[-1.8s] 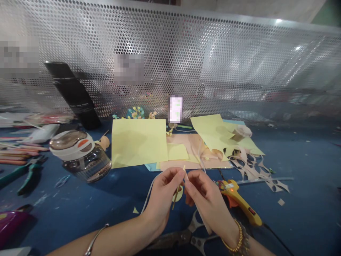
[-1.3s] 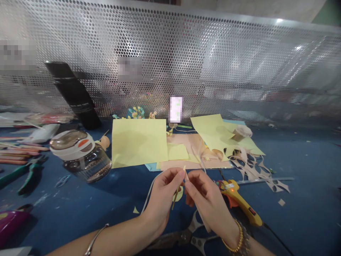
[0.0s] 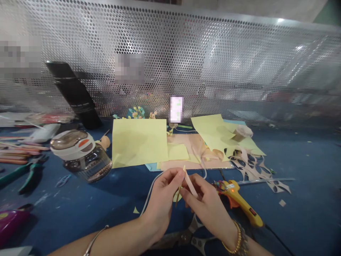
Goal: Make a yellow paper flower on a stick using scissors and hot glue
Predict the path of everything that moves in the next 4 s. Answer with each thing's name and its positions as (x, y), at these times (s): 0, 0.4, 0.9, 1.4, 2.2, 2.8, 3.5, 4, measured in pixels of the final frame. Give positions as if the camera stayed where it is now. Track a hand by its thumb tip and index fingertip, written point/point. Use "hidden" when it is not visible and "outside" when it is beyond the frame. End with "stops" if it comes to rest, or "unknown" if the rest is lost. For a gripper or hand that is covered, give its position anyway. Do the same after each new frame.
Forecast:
thin yellow stick with pale pink paper strip: (182, 183) (183, 183) (192, 174) (193, 173) (192, 171) (189, 169) stops
left hand: (186, 171)/(188, 180) (186, 172)/(190, 180) (190, 174)/(193, 177) (190, 176)/(191, 177) (189, 176)/(191, 171) (186, 174)/(190, 170) stops
right hand: (180, 189)/(181, 191) (182, 189)/(182, 193) (191, 176)/(190, 181) (194, 175)/(192, 181) (199, 172)/(192, 177) (202, 171)/(191, 168) (201, 171)/(192, 167) (201, 172)/(196, 170)

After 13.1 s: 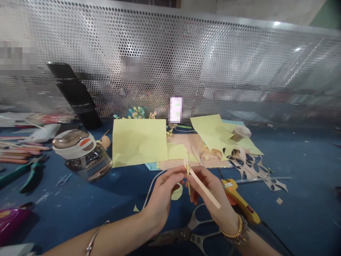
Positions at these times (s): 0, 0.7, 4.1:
thin yellow stick with pale pink paper strip: (188, 174) (186, 171) (178, 146)
left hand: (185, 174)/(189, 172) (188, 172)/(190, 172) (181, 149)/(181, 151)

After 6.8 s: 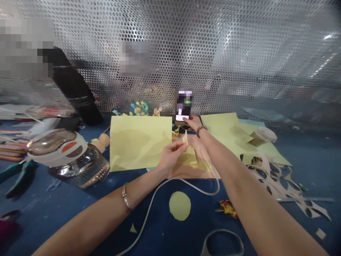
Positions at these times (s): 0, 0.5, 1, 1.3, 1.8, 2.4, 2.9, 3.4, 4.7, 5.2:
thin yellow stick with pale pink paper strip: (186, 142) (186, 141) (186, 142) (185, 140) (185, 151) (192, 197) (195, 206) stops
left hand: (190, 145)/(188, 147) (190, 146)/(188, 147) (189, 146)/(188, 146) (189, 144)/(187, 145) (188, 157)/(189, 158) (196, 206)/(197, 205) (197, 211)/(198, 211) (195, 209)/(194, 205) (197, 210)/(196, 212) (196, 212)/(195, 211)
right hand: (184, 119)/(184, 118) (184, 118)/(184, 117) (183, 116)/(184, 115) (186, 116)/(187, 115) (201, 145)/(197, 141) (203, 212)/(198, 200) (197, 216)/(196, 205) (195, 219)/(197, 207) (195, 221)/(199, 215) (198, 215)/(197, 218)

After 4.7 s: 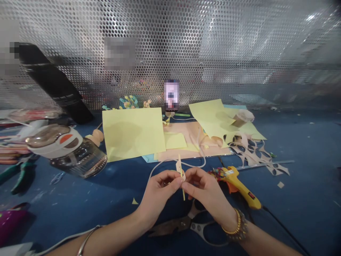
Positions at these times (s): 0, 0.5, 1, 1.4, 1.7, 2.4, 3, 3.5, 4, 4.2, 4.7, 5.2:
thin yellow stick with pale pink paper strip: (182, 176) (182, 176) (182, 178) (182, 178) (181, 178) (170, 163) (172, 158) (171, 160) (173, 159) (173, 159) stops
yellow hot glue gun: (236, 181) (236, 181) (236, 181) (236, 181) (236, 181) (236, 181) (236, 180) (224, 167) (217, 167) (216, 167) (213, 168) (213, 169)
left hand: (183, 178)/(183, 180) (182, 179)/(182, 179) (183, 182)/(187, 179) (183, 181)/(184, 183) (182, 180)/(185, 183) (172, 165)/(174, 166) (173, 158)/(175, 160) (174, 161)/(174, 162) (174, 162)/(174, 162) stops
right hand: (181, 185)/(185, 182) (183, 180)/(184, 185) (183, 183)/(184, 189) (182, 183)/(183, 188) (182, 182)/(184, 187) (220, 179)/(218, 175) (236, 187)/(234, 186) (216, 178)/(214, 183) (205, 174)/(202, 179) (205, 174)/(204, 183) (203, 174)/(207, 187) (202, 174)/(207, 186)

